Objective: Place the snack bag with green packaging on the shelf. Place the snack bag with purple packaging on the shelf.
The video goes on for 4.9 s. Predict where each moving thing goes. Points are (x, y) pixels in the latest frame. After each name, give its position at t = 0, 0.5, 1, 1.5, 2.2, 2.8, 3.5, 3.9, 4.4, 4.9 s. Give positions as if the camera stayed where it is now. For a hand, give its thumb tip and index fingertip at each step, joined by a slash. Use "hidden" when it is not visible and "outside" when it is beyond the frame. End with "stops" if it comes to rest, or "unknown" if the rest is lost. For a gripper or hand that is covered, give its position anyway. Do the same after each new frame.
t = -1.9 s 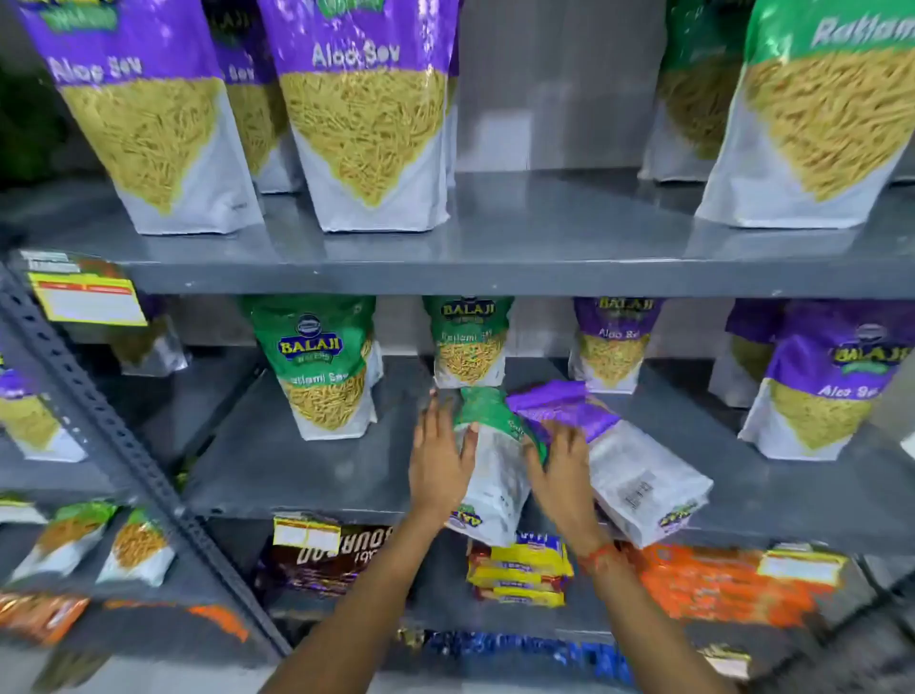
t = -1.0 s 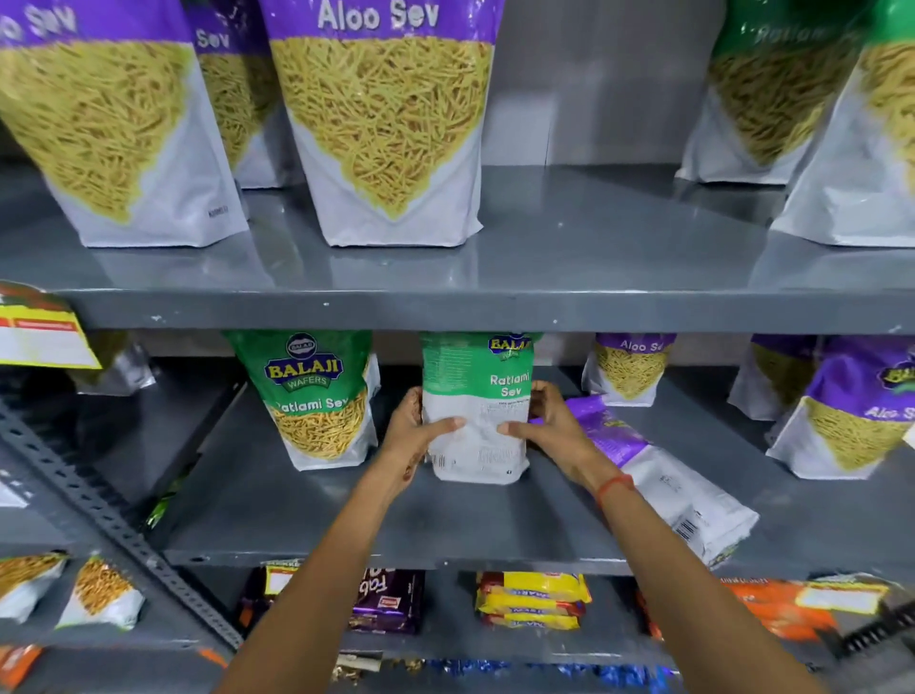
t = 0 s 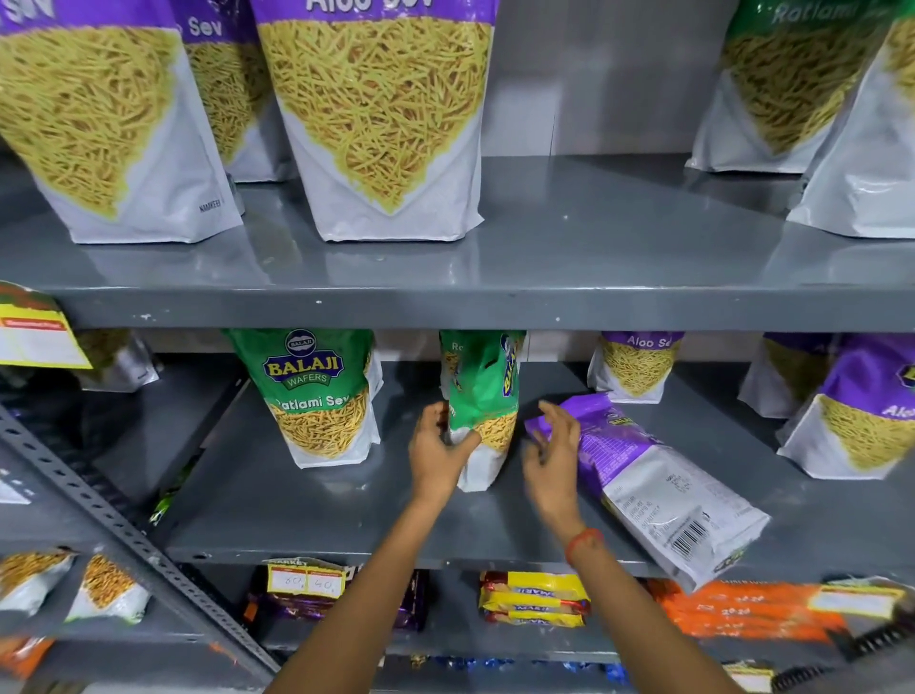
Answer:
green Ratlami Sev snack bag: (480, 403) (471, 395) stops
purple Aloo Sev snack bag: (652, 486) (652, 486) (652, 486) (652, 486) (666, 481) (651, 467) (684, 398) (686, 399) (679, 405) (703, 389)
left hand: (478, 436)/(456, 411) (448, 427)/(428, 406) (429, 407)/(427, 400) (418, 411)/(416, 410) (494, 466)/(493, 473) (672, 463)/(645, 464) (675, 432)/(674, 417) (745, 448)/(676, 421) (660, 431)/(651, 411) (714, 429)/(651, 381)
right hand: (536, 453)/(539, 408) (497, 436)/(508, 397) (523, 407)/(523, 394) (524, 405)/(527, 399) (569, 411)/(582, 397) (694, 456)/(683, 472) (733, 402)/(714, 410) (682, 459)/(692, 442) (724, 413)/(699, 391) (781, 407)/(768, 397)

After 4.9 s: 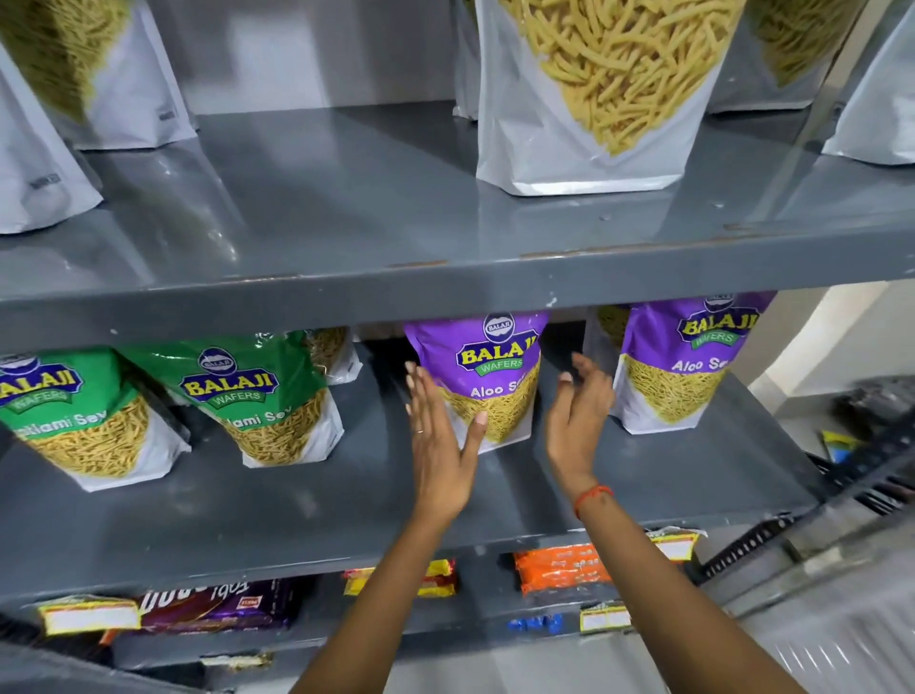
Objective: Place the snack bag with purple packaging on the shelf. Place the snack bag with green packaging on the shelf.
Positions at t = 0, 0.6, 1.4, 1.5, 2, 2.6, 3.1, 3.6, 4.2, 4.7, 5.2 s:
green Ratlami Sev snack bag: (250, 396) (250, 396) (250, 396) (250, 396) (250, 396) (250, 396) (250, 396) (250, 396) (262, 383) (282, 451) (274, 466)
purple Aloo Sev snack bag: (486, 375) (486, 375) (486, 375) (486, 375) (486, 375) (489, 381) (510, 428) (504, 446) stops
purple Aloo Sev snack bag: (686, 358) (666, 351) (733, 399) (736, 400) (781, 408) stops
left hand: (487, 409)/(423, 364) (668, 425)/(628, 388) (723, 496)/(677, 451) (722, 499)/(677, 454) (623, 433)/(551, 379) (481, 462)/(455, 408) (501, 524)/(467, 465) (439, 494)/(375, 434) (255, 449)/(235, 423) (259, 539)/(252, 504) (251, 560)/(238, 517)
right hand: (567, 376)/(567, 363) (701, 384)/(706, 360) (807, 463)/(772, 427) (814, 467)/(774, 426) (728, 418)/(710, 379) (532, 394)/(514, 388) (555, 454)/(529, 448) (531, 465)/(533, 418) (287, 416)/(302, 400) (301, 498)/(314, 476) (301, 512)/(318, 487)

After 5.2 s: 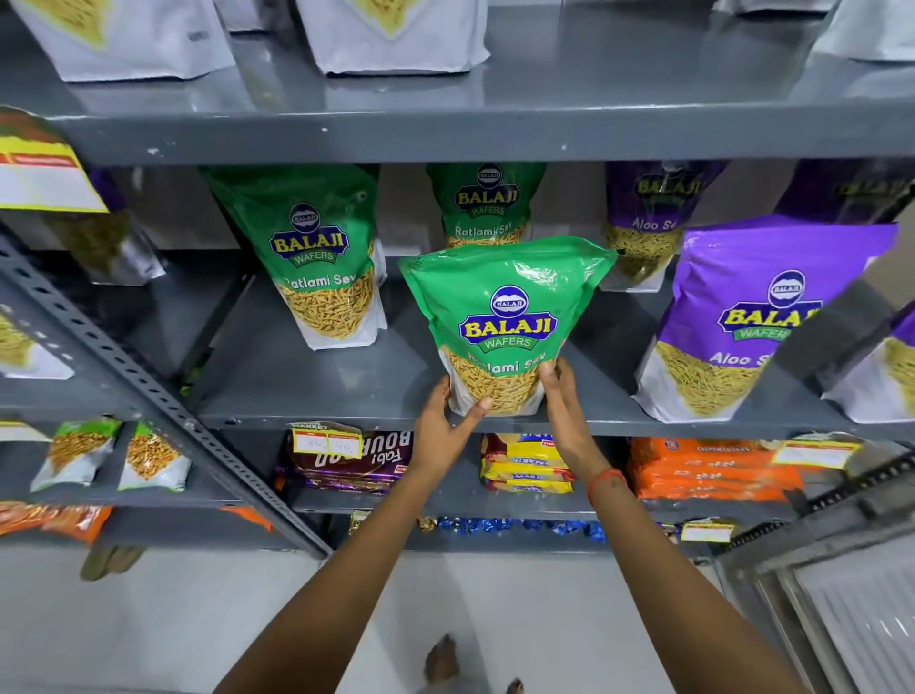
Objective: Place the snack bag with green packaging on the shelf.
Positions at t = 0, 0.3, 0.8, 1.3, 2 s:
green Ratlami Sev snack bag: (312, 258) (312, 258) (312, 258) (312, 293) (301, 315)
left hand: (489, 400)/(462, 372) (438, 361)/(390, 318) (297, 325)/(251, 300) (292, 377)/(289, 357) (275, 405)/(273, 375)
right hand: (542, 363)/(538, 352) (490, 353)/(522, 313) (330, 309)/(370, 281) (319, 352)/(339, 338) (316, 386)/(344, 375)

